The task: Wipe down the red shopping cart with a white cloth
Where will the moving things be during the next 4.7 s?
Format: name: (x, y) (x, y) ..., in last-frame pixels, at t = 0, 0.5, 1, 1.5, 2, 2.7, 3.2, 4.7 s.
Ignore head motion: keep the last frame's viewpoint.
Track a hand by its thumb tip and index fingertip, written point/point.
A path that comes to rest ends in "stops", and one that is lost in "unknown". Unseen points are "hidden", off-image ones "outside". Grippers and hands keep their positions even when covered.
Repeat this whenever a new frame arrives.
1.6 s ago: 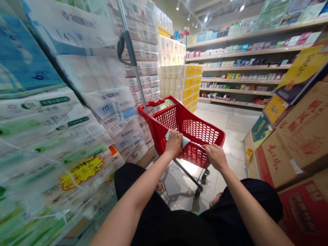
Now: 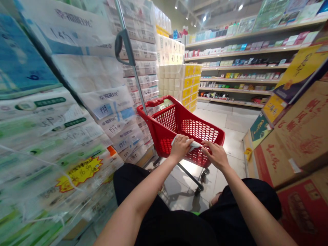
red shopping cart: (182, 135) (183, 135) (183, 135) (185, 135) (187, 135) (188, 138) (188, 137) (194, 135)
white cloth: (189, 144) (187, 144) (179, 139) (179, 138) (173, 133) (191, 143) (168, 134) (174, 126)
left hand: (192, 146)/(194, 141) (185, 141)/(189, 139) (177, 133)/(180, 134) (176, 132)/(179, 132) (172, 130)/(174, 128) (188, 137)/(189, 137) (164, 129)/(171, 127) (166, 124)/(164, 120)
right hand: (203, 149)/(202, 144) (208, 151)/(208, 151) (194, 145)/(195, 140) (197, 144)/(198, 140) (200, 144)/(203, 140) (206, 147)/(207, 142) (204, 146)/(206, 141) (187, 128)/(186, 127)

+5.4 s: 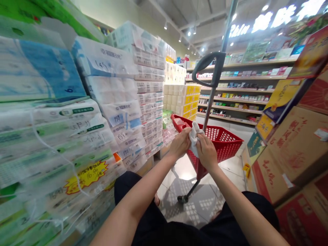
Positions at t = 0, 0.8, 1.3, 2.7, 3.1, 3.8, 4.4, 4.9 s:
white cloth: (194, 137) (194, 144) (204, 144) (224, 144) (202, 139) (217, 141) (224, 140) (216, 138)
left hand: (190, 138)/(192, 129) (182, 126)/(185, 123) (185, 133)/(185, 124) (200, 141)/(195, 131) (198, 139)/(196, 133) (207, 139)/(200, 132) (208, 140)/(203, 130) (206, 141)/(201, 131)
right hand: (199, 143)/(196, 135) (190, 141)/(195, 139) (204, 139)/(206, 139) (228, 139)/(230, 136) (202, 135)/(200, 129) (217, 132)/(215, 129) (229, 136)/(228, 131) (216, 141)/(215, 131)

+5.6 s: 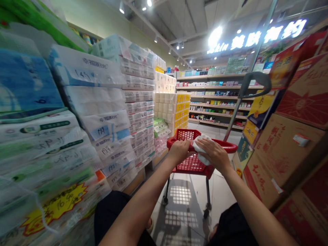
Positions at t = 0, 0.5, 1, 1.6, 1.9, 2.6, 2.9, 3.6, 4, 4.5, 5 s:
white cloth: (203, 149) (199, 148) (214, 154) (206, 151) (228, 154) (231, 156) (226, 152) (203, 149) (202, 153) (198, 151) (181, 154)
left hand: (197, 153)/(191, 142) (198, 153)/(192, 142) (196, 154)/(190, 142) (196, 154)/(190, 142) (197, 154)/(190, 143) (198, 155)/(191, 143) (198, 155)/(190, 142) (200, 153)/(198, 138) (196, 153)/(197, 137) (211, 152)/(213, 142) (179, 144)/(180, 141)
right hand: (201, 153)/(197, 142) (195, 151)/(193, 141) (213, 150)/(210, 141) (208, 148)/(205, 141) (234, 150)/(230, 144) (238, 144)/(232, 144) (236, 152)/(235, 144) (205, 143)/(199, 137) (209, 142)/(204, 138) (211, 142)/(207, 136) (213, 144)/(209, 139)

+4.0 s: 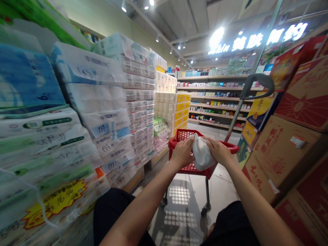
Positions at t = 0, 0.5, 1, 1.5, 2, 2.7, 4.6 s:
white cloth: (201, 152) (197, 150) (181, 152) (185, 144) (180, 148) (175, 153) hidden
left hand: (195, 151)/(196, 136) (210, 151)/(212, 141) (178, 143)/(180, 140) (196, 158)/(197, 145) unknown
right hand: (208, 141)/(204, 138) (210, 142)/(207, 136) (212, 143)/(208, 138) (212, 144)/(208, 139) (211, 144)/(207, 139) (217, 144)/(212, 139) (223, 147)/(216, 142)

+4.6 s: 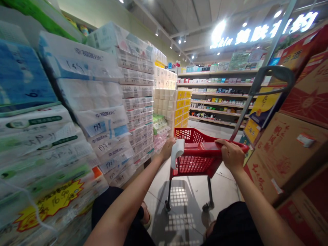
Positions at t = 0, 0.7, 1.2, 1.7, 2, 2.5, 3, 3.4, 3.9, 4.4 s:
red shopping cart: (196, 153) (188, 153) stops
white cloth: hidden (192, 156) (184, 156) (182, 155) (181, 155) (186, 146) (197, 151) (186, 151) (166, 148) (187, 155)
right hand: (225, 146)/(218, 141) (210, 145)/(203, 140) (212, 146)/(204, 139) (214, 147)/(206, 141) (212, 144)/(205, 140) (205, 146)/(200, 139) (206, 147)/(203, 137) (208, 147)/(204, 138) (208, 147)/(205, 138) (211, 146)/(208, 138)

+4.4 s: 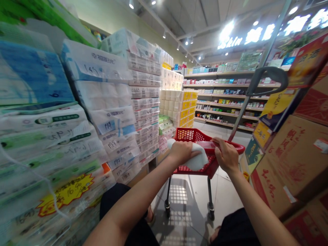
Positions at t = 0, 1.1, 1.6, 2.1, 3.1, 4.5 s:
red shopping cart: (194, 152) (193, 152) (194, 155) (193, 156) (191, 155) (186, 156)
white cloth: (193, 155) (206, 156) (203, 166) (187, 157) (208, 161) (204, 160)
left hand: (201, 153)/(189, 148) (209, 159)/(204, 152) (203, 162)/(207, 154) (187, 152)/(190, 149) (215, 163)/(211, 155) (209, 161)/(206, 153)
right hand: (217, 147)/(214, 139) (212, 146)/(205, 142) (224, 153)/(217, 154) (229, 154)/(222, 157) (225, 154)/(223, 159) (227, 151)/(228, 159)

